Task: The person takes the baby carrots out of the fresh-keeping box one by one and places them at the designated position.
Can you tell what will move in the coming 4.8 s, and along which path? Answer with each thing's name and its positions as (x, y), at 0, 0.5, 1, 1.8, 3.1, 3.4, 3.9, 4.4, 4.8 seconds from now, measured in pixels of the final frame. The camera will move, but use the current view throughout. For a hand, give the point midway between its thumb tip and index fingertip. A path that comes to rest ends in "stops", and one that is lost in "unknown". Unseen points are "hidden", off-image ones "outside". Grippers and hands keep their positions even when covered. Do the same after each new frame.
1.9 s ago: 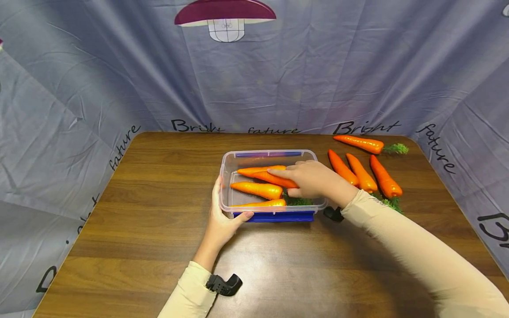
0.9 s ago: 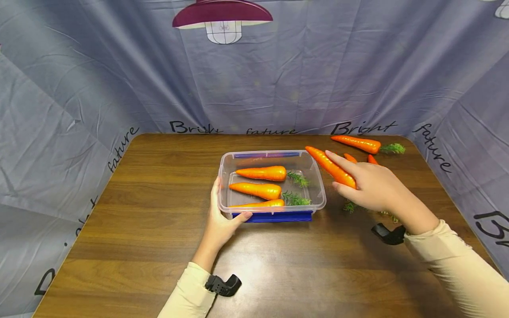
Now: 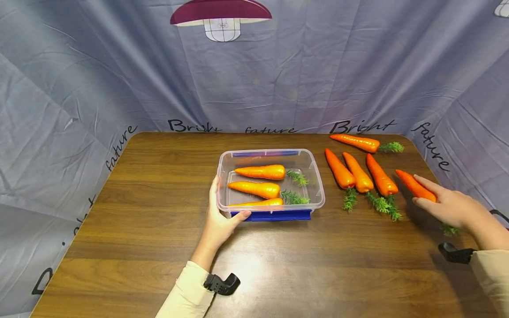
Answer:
orange toy carrot with green leaves: (420, 189) (410, 188) (401, 180) (393, 179) (397, 180) stops
right hand: (421, 186) (412, 181) (405, 172) (400, 168) (272, 175) (265, 181) (262, 187) stops

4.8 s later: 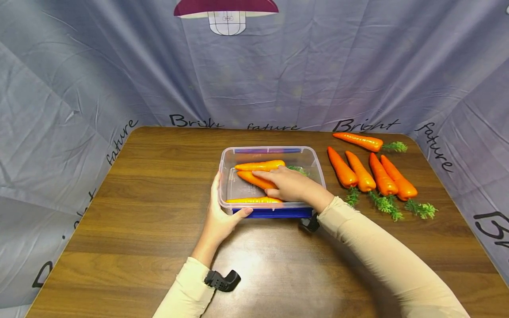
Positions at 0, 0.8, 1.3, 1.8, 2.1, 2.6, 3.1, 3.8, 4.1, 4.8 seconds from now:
orange toy carrot with green leaves: (264, 182) (270, 168) (296, 160) (334, 176) (357, 196) (364, 216) (358, 215) (353, 210) (353, 209) (358, 209)
right hand: (264, 182) (269, 167) (292, 157) (329, 169) (352, 189) (356, 208) (352, 209) (346, 203) (345, 203) (346, 183)

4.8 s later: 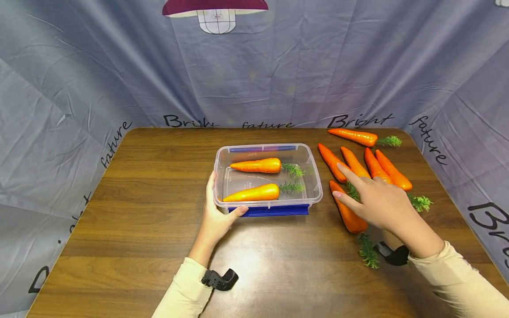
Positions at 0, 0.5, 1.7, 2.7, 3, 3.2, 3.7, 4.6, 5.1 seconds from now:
orange toy carrot with green leaves: (258, 193) (258, 193) (253, 193) (263, 178) (270, 174) (281, 173) (335, 178) (381, 212) (388, 212)
right hand: (341, 179) (303, 168) (254, 192) (262, 179) (270, 173) (279, 171) (331, 171) (374, 206) (382, 207)

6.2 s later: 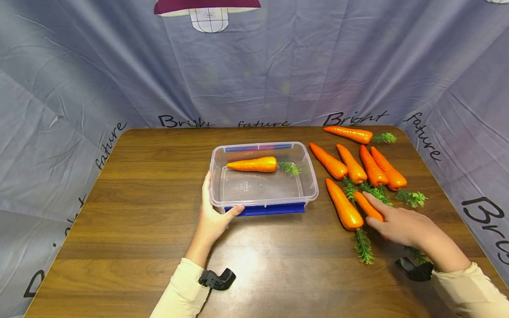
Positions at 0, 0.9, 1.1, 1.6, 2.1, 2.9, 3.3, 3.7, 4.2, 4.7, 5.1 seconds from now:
orange toy carrot with green leaves: (257, 164) (257, 164) (257, 164) (257, 164) (257, 164) (251, 164) (252, 165) (255, 168) (256, 166) (259, 157) (292, 158)
right hand: (367, 204) (364, 202) (366, 199) (363, 184) (314, 155) (256, 165) (255, 168) (259, 172) (257, 168) (260, 158) (290, 157)

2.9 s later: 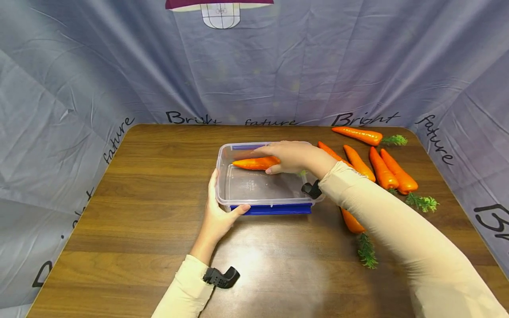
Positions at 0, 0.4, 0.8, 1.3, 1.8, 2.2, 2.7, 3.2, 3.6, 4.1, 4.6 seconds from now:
orange toy carrot with green leaves: (262, 163) (263, 165) (266, 168) (267, 166) (271, 157) (305, 160) (385, 189) (425, 228) (417, 233) (410, 223) (407, 220)
right hand: (263, 164) (262, 167) (265, 172) (264, 168) (267, 157) (299, 157) (374, 184) (420, 221) (412, 227) (403, 215) (400, 211)

